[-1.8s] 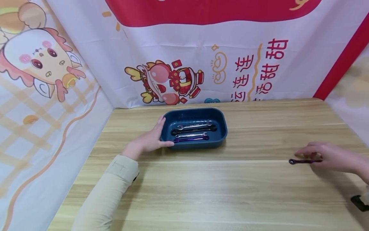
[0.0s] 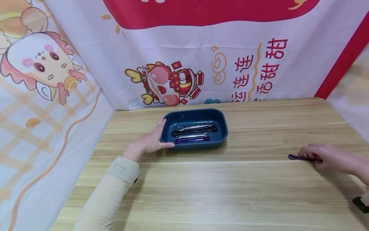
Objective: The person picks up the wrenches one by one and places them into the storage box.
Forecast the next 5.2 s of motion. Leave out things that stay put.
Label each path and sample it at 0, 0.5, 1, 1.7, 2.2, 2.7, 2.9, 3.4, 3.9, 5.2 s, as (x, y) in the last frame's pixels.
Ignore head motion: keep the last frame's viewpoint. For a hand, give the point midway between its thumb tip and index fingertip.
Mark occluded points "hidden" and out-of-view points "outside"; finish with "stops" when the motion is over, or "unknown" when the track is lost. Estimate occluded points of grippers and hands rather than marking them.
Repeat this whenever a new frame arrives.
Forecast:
small purple wrench: (305, 158) (305, 158) (304, 155) (298, 145) (294, 137) (287, 130) (282, 129) (271, 126) (259, 123) (237, 119)
right hand: (305, 160) (305, 160) (302, 157) (295, 147) (290, 140) (284, 132) (280, 131) (268, 128) (257, 125) (236, 121)

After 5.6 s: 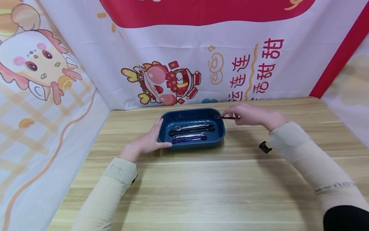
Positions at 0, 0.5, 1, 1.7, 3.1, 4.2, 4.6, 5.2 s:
small purple wrench: (227, 117) (215, 118) (204, 121) (193, 123) (191, 124) stops
right hand: (225, 120) (213, 120) (203, 122) (192, 124) (190, 124) stops

